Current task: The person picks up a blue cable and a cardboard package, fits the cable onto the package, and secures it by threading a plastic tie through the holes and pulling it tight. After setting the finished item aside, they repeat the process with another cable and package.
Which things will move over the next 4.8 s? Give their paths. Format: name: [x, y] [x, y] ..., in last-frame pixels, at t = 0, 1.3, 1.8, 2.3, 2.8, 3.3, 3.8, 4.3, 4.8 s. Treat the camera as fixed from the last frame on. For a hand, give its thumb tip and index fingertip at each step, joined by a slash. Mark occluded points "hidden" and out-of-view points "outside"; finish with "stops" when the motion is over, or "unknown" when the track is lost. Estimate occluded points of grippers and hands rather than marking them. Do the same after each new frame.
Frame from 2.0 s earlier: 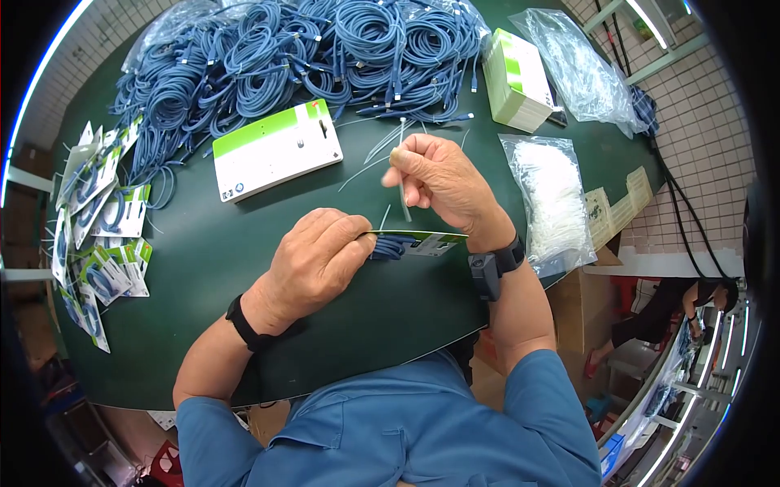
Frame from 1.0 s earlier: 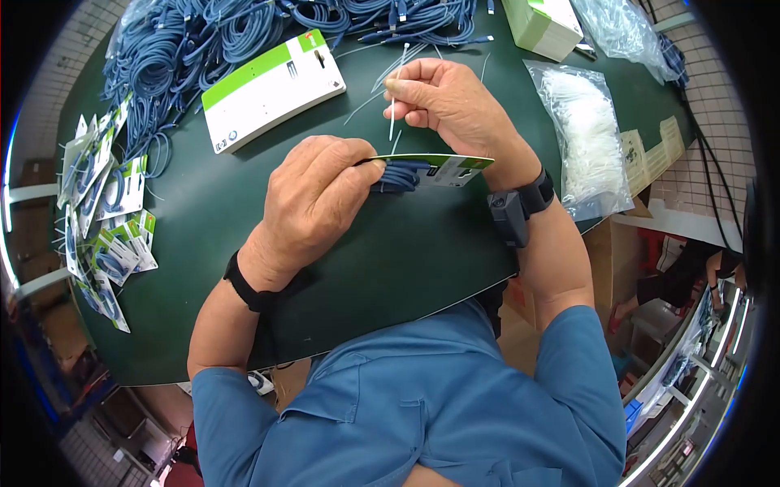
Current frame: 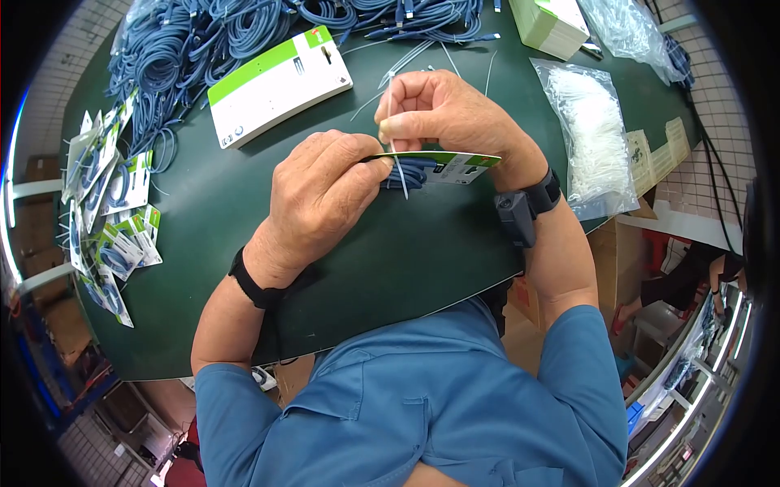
green and white packaging card: [436, 166] [406, 167] [383, 177] [386, 184] [389, 187] [390, 190] [377, 184] [368, 178] [346, 174]
coiled blue cable: [406, 174] [377, 182] [371, 179] [375, 181] [380, 185] [380, 188] [368, 183] [358, 179] [339, 173]
white zip tie: [392, 139] [378, 126] [359, 131] [358, 128] [358, 129] [358, 126] [353, 134] [372, 164] [342, 137]
left hand: [379, 174]/[378, 167] [356, 162]/[354, 146] [349, 158]/[348, 144] [351, 163]/[351, 150] [355, 169]/[357, 156] [358, 172]/[359, 160] [345, 161]/[349, 146] [334, 160]/[351, 138] [313, 154]/[329, 130]
right hand: [381, 123]/[383, 124] [408, 85]/[404, 81] [365, 143]/[351, 122] [360, 127]/[368, 120] [359, 122]/[365, 117] [356, 117]/[364, 112] [370, 129]/[347, 120] [383, 174]/[358, 159] [349, 158]/[349, 156]

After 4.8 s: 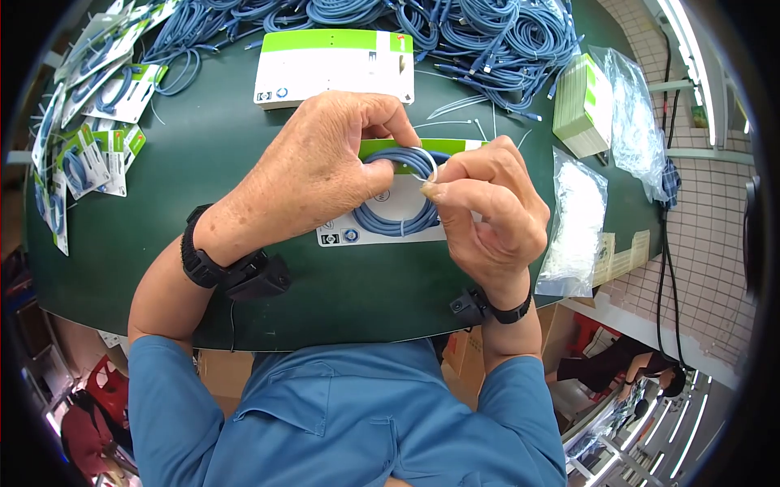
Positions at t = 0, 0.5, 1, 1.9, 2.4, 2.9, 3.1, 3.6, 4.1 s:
green and white packaging card: [403, 195] [399, 195] [399, 195] [395, 202] [433, 194] [439, 201] [441, 211] [449, 214] [450, 222]
coiled blue cable: [396, 191] [392, 191] [391, 193] [389, 202] [404, 194] [409, 202] [414, 213] [412, 209] [427, 222]
white zip tie: [431, 164] [425, 163] [415, 158] [409, 166] [409, 162] [401, 171] [405, 181] [422, 165] [418, 175]
left hand: [381, 162]/[403, 146] [380, 161]/[402, 143] [385, 163]/[396, 148] [388, 175]/[405, 161] [386, 161]/[410, 147] [388, 170]/[415, 153] [388, 181]/[418, 164] [385, 193]/[429, 181] [391, 211]/[422, 198]
right hand: [423, 185]/[437, 188] [417, 183]/[434, 191] [414, 177]/[412, 173] [419, 192]/[413, 189] [493, 129]/[496, 111] [450, 177]/[428, 169] [420, 178]/[423, 158] [437, 156]/[437, 152] [416, 165]/[418, 162]

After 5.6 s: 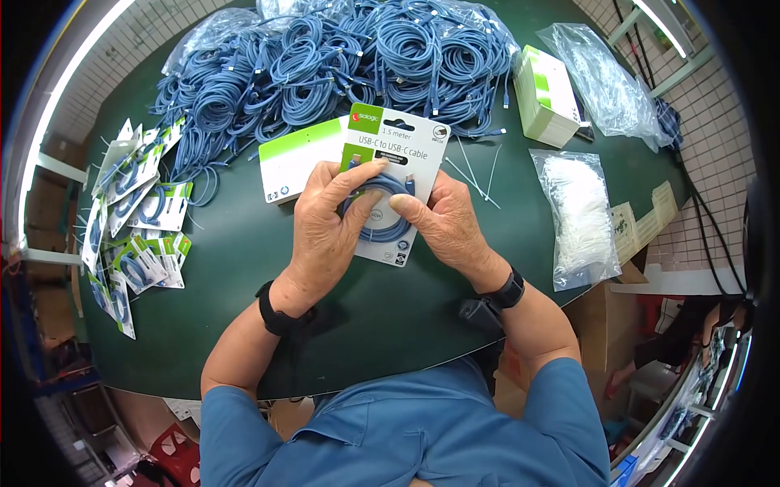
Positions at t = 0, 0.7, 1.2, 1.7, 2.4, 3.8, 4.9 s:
left hand: [374, 196]/[381, 162] [379, 204]/[383, 184] [384, 205]/[384, 186] [382, 197]/[390, 183] [386, 197]/[393, 183] [383, 194]/[383, 180] [384, 186]/[376, 177]
right hand: [393, 199]/[388, 176] [379, 212]/[379, 180] [382, 212]/[380, 180] [401, 190]/[384, 176] [397, 200]/[382, 175] [400, 184]/[381, 184] [403, 184]/[393, 177]

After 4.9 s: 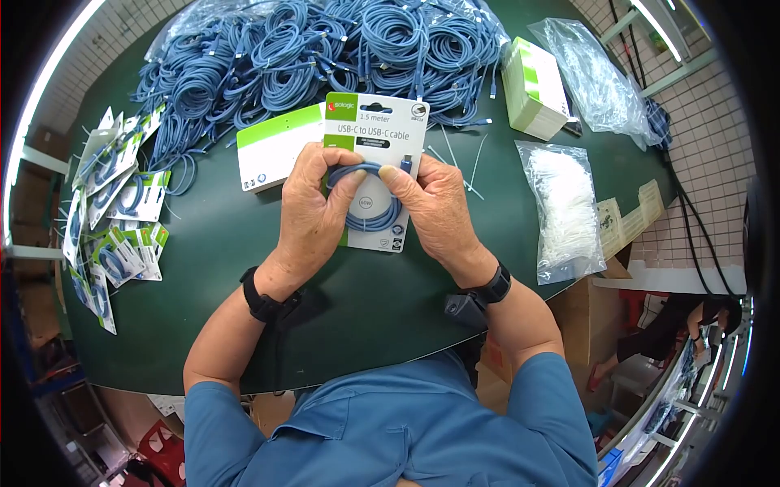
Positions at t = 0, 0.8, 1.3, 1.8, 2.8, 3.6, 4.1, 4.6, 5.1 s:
green and white packaging card: [373, 168] [387, 155] [370, 208] [363, 186] [357, 187] [354, 188] [354, 179] [329, 140] [299, 151]
coiled blue cable: [368, 197] [373, 176] [372, 227] [363, 186] [364, 189] [355, 191] [353, 182] [337, 156] [329, 139]
white zip tie: [466, 184] [466, 184] [466, 184] hidden hidden hidden hidden [448, 167] [432, 170]
left hand: [363, 173]/[355, 165] [363, 181]/[361, 164] [365, 223]/[370, 181] [349, 171]/[326, 131] [354, 181]/[355, 157] [351, 183]/[352, 160] [341, 174]/[344, 150] [307, 161]/[310, 133] [298, 162]/[301, 126]
right hand: [383, 172]/[373, 164] [403, 155]/[391, 140] [375, 216]/[359, 175] [387, 178]/[385, 151] [375, 183]/[358, 174] [378, 170]/[366, 158] [403, 157]/[391, 143] [456, 161]/[463, 159] [435, 168]/[445, 164]

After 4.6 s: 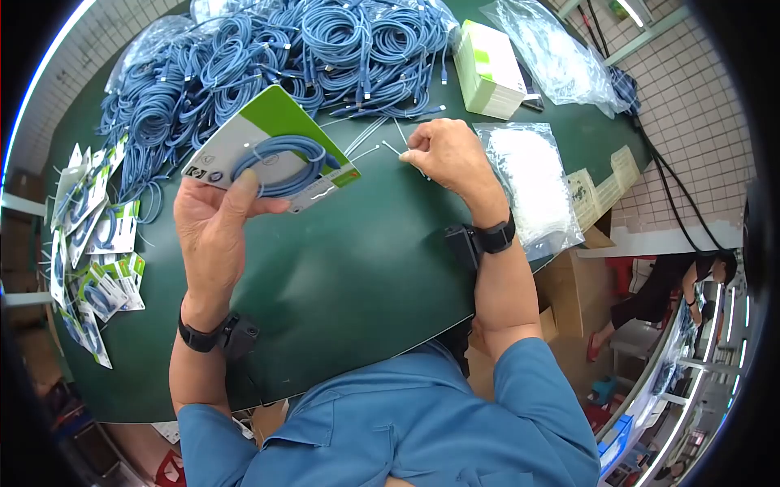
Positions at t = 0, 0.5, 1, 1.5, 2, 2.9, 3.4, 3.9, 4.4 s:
green and white packaging card: [271, 151] [243, 167] [238, 164] [272, 162] [275, 163] [275, 164] [275, 165] [281, 176] [333, 242]
coiled blue cable: [280, 166] [269, 151] [261, 150] hidden hidden hidden hidden hidden hidden
white zip tie: [405, 159] [388, 164] [374, 185] [377, 152] [363, 136] [354, 206] [354, 205] [335, 213] [351, 230]
left hand: [251, 176]/[253, 147] [242, 178]/[242, 143] [242, 173]/[244, 142] [284, 181]/[267, 164] [288, 186]/[272, 172] unknown
right hand: [411, 152]/[419, 150] [391, 162]/[401, 157] [374, 187]/[383, 175] [374, 145]/[371, 141] [364, 163]/[360, 151] [346, 222]/[354, 207] [343, 221]/[352, 204] [331, 223]/[328, 212] [353, 244]/[351, 222]

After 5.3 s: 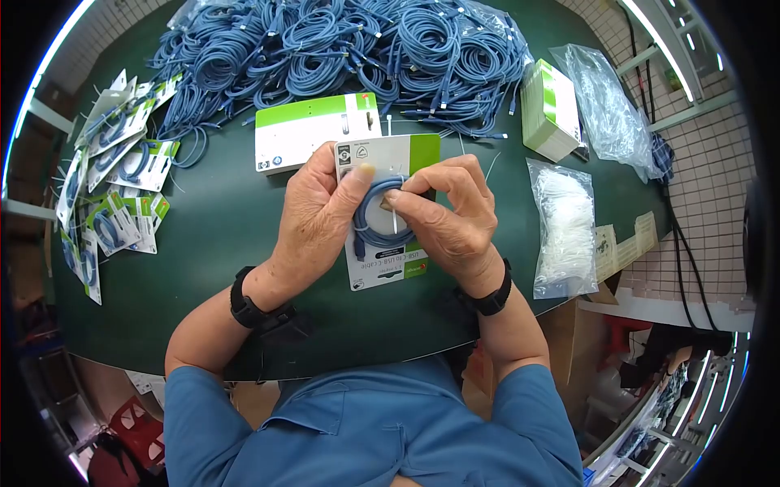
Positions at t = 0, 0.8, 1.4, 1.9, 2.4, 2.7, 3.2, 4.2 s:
green and white packaging card: [388, 212] [391, 197] [387, 195] [391, 203] [391, 209] hidden hidden [390, 210]
coiled blue cable: [385, 213] [390, 200] [388, 196] [391, 203] [391, 208] hidden hidden [390, 212]
white zip tie: [394, 212] [406, 224] [416, 231] [420, 201] [417, 161] [400, 195] [402, 192] [408, 199]
left hand: [367, 165]/[378, 150] [375, 182]/[380, 147] [371, 177]/[376, 145] [376, 181]/[382, 152] [382, 186]/[390, 161] unknown
right hand: [397, 201]/[392, 196] [397, 211]/[406, 213] [390, 231]/[410, 222] [395, 216]/[414, 207] [413, 173]/[414, 160] [410, 192]/[400, 180] [408, 199]/[405, 193] [408, 185]/[409, 178]

